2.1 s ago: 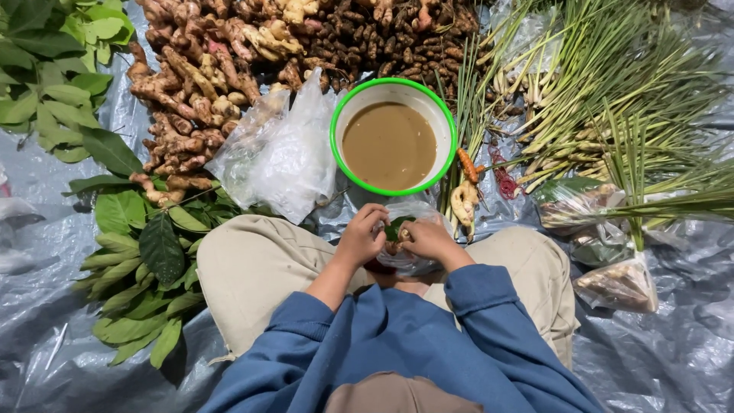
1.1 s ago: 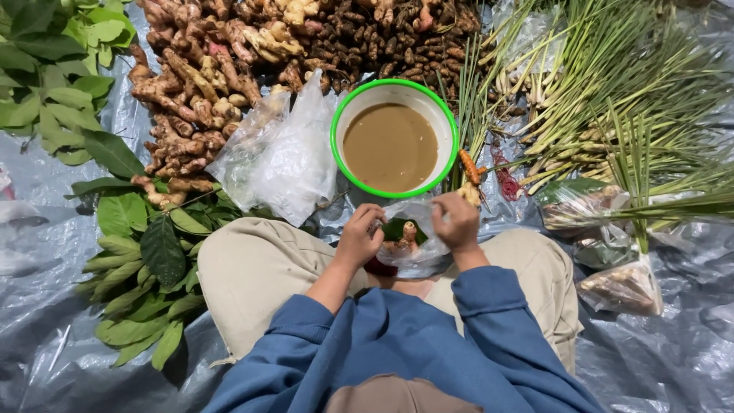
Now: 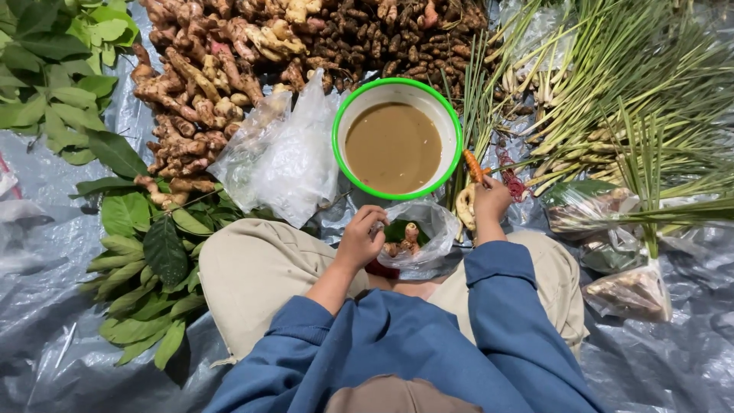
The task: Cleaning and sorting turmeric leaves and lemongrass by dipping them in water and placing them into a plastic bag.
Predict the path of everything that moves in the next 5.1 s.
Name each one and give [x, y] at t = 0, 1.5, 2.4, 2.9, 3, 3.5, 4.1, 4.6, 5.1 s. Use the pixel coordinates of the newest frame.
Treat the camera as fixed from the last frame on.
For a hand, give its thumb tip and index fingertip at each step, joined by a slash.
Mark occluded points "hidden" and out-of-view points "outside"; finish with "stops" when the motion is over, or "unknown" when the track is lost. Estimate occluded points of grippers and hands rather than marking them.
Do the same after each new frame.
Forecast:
orange turmeric root: [474, 168] hidden [400, 221] [403, 223] [409, 220] stops
pale ginger root: [466, 206] [466, 206] [466, 206] [466, 206] [466, 206] [468, 204] [468, 201] [474, 188] [435, 193]
left hand: [378, 232]/[387, 229] [385, 230]/[391, 204] [389, 230]/[391, 201] [387, 230]/[390, 201] [387, 230]/[390, 202] [385, 230]/[391, 203] [384, 227]/[392, 204] [386, 227]/[392, 204] [381, 224]/[386, 198]
right hand: [477, 185]/[483, 177] [409, 222]/[414, 220] [413, 235]/[418, 223] [411, 216]/[408, 214] [433, 198]/[425, 199] [465, 191]/[486, 182] [459, 199]/[487, 186] [472, 188]/[490, 183] [425, 208]/[439, 184]

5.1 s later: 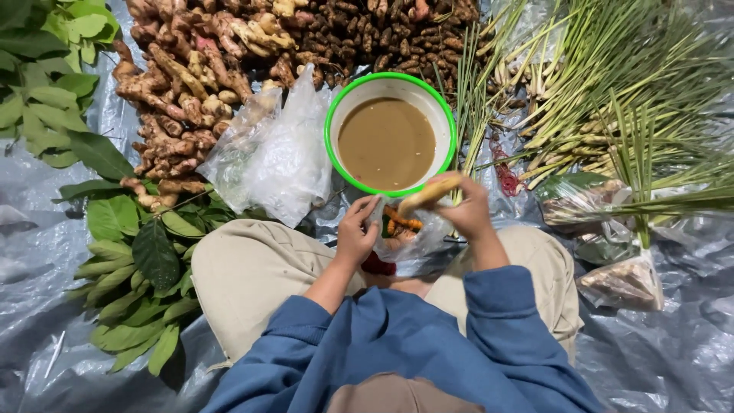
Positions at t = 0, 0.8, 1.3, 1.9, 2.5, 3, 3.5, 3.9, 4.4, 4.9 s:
pale ginger root: [429, 193] [386, 236] [405, 244] stops
bunch of lemongrass stalks: [470, 126] [470, 126] [470, 126] [472, 139] [471, 137] [471, 135] [483, 129] [503, 113] [419, 113] [293, 115]
left hand: [376, 224]/[380, 198] [367, 225]/[380, 200] [364, 215]/[367, 205] [353, 209]/[345, 189] [353, 210]/[344, 187] [353, 209]/[343, 186] [352, 209]/[338, 186] [379, 208]/[377, 191] [425, 189]/[422, 168] [364, 159]/[371, 160]
right hand: [419, 207]/[432, 183] [394, 231]/[389, 229] [464, 201]/[487, 188] [454, 213]/[476, 183] [462, 201]/[471, 191] [462, 200]/[466, 193] [459, 202]/[474, 193] [467, 192]/[485, 170] [410, 216]/[425, 176] [432, 198]/[436, 171]

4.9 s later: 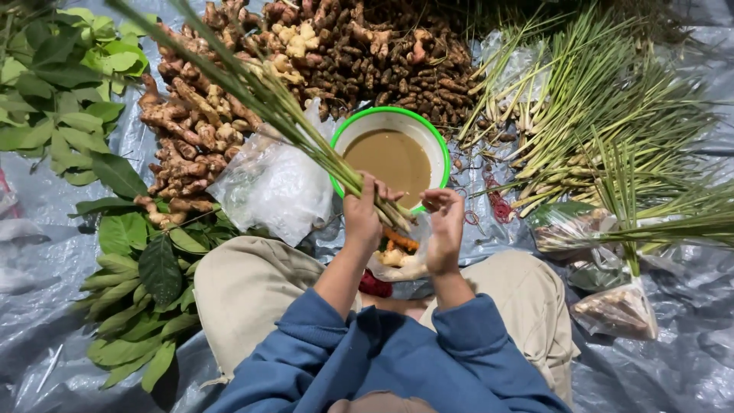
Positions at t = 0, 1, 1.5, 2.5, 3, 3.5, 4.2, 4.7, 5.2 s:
bunch of lemongrass stalks: [300, 132] [333, 135] [340, 141] [395, 143] [430, 152] [441, 157] [480, 180] [479, 173] [482, 180]
left hand: [365, 176]/[372, 178] [414, 202]/[389, 173] [421, 214]/[395, 179] [418, 216]/[413, 223] [429, 230]/[425, 239] [431, 247]/[421, 246] [430, 278]/[414, 275] [434, 253]/[429, 258] [435, 256]/[426, 267]
right hand: [428, 213]/[432, 189] [458, 216]/[421, 190] [458, 214]/[423, 192] [433, 206]/[419, 188] [423, 215]/[423, 210] [419, 228]/[414, 194] [423, 259]/[424, 246] [419, 238]/[423, 232] [440, 243]/[436, 230]

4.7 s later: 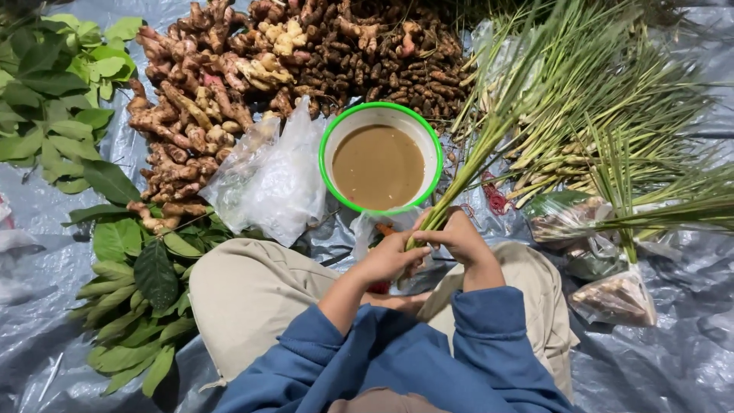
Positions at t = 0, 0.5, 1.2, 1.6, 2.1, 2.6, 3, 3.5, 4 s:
bunch of lemongrass stalks: [470, 170] [474, 177] [449, 158] [441, 156] [436, 155] [333, 134] [279, 153] [277, 187] [299, 184]
red rubber band: hidden hidden [454, 210] [454, 210] [457, 211] [448, 191] [391, 216] hidden hidden
left hand: [428, 251]/[423, 257] [429, 254]/[421, 266] [415, 237]/[415, 250] [412, 233]/[415, 246] [409, 231]/[415, 243] [372, 208]/[383, 213] [353, 207]/[367, 208] [376, 219]/[384, 214] [403, 218]/[397, 211]
right hand: [413, 237]/[417, 231] [434, 242]/[430, 228] [479, 198]/[476, 182] [485, 203]/[482, 197] [468, 212]/[464, 210] [452, 190]/[449, 185] [390, 245]/[384, 209] [420, 207]/[404, 217] [426, 203]/[417, 213]

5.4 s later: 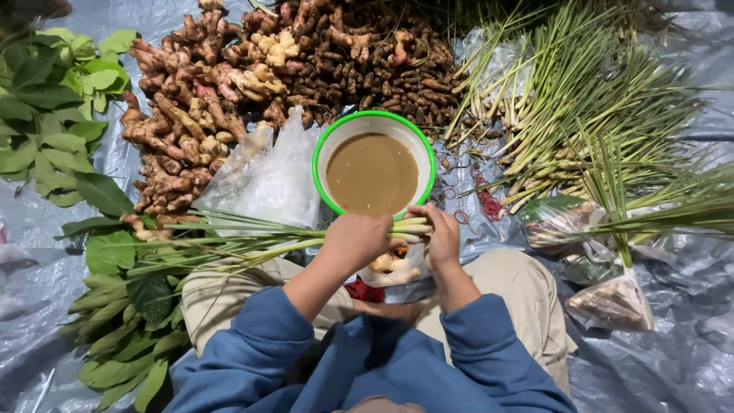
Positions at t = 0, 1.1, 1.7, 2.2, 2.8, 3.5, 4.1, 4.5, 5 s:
bunch of lemongrass stalks: [298, 239] [298, 250] [297, 253] [285, 256] [295, 257] [299, 237] [300, 222] [293, 220] [280, 200]
red rubber band: hidden [419, 224] [416, 232] [437, 227] [399, 226] hidden hidden hidden hidden
left hand: [399, 241]/[380, 229] [403, 257]/[400, 206] [401, 259]/[401, 232] [386, 252]/[389, 227] [394, 248]/[388, 227] [403, 209]/[388, 195] [403, 210]/[401, 192] [393, 203]/[395, 188] [377, 228]/[382, 221]
right hand: [430, 203]/[413, 205] [416, 222]/[415, 203] [422, 226]/[425, 215] [460, 219]/[462, 211] [412, 273]/[407, 209] [405, 272]/[381, 276] [456, 206]/[435, 202] [440, 219]/[426, 190] [406, 241]/[398, 212]

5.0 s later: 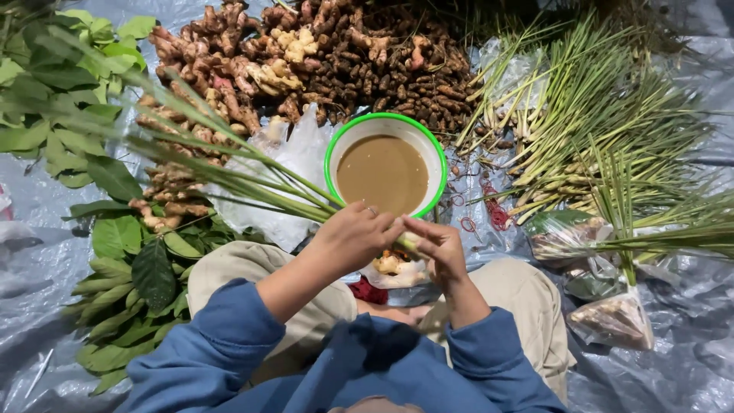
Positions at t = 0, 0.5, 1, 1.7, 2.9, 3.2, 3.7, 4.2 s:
small clear plastic bag of roots and leaves: [395, 264] [395, 264] [395, 264] [393, 259] [394, 257] [403, 255] [414, 254] [412, 255]
bunch of lemongrass stalks: [292, 197] [300, 194] [422, 169] [445, 179] [387, 222] [378, 238] [378, 287] [368, 299]
left hand: [388, 230]/[393, 223] [395, 253]/[405, 229] [399, 232]/[398, 214] [372, 238]/[370, 236] [392, 232]/[397, 229] [393, 222]/[396, 226] [407, 229]/[408, 231] [400, 215]/[412, 221]
right hand: [415, 244]/[407, 215] [391, 268]/[391, 258] [420, 224]/[410, 220] [387, 241]/[391, 241] [414, 243]/[408, 239] [430, 233]/[431, 228] [425, 233]/[435, 214] [405, 233]/[404, 220]

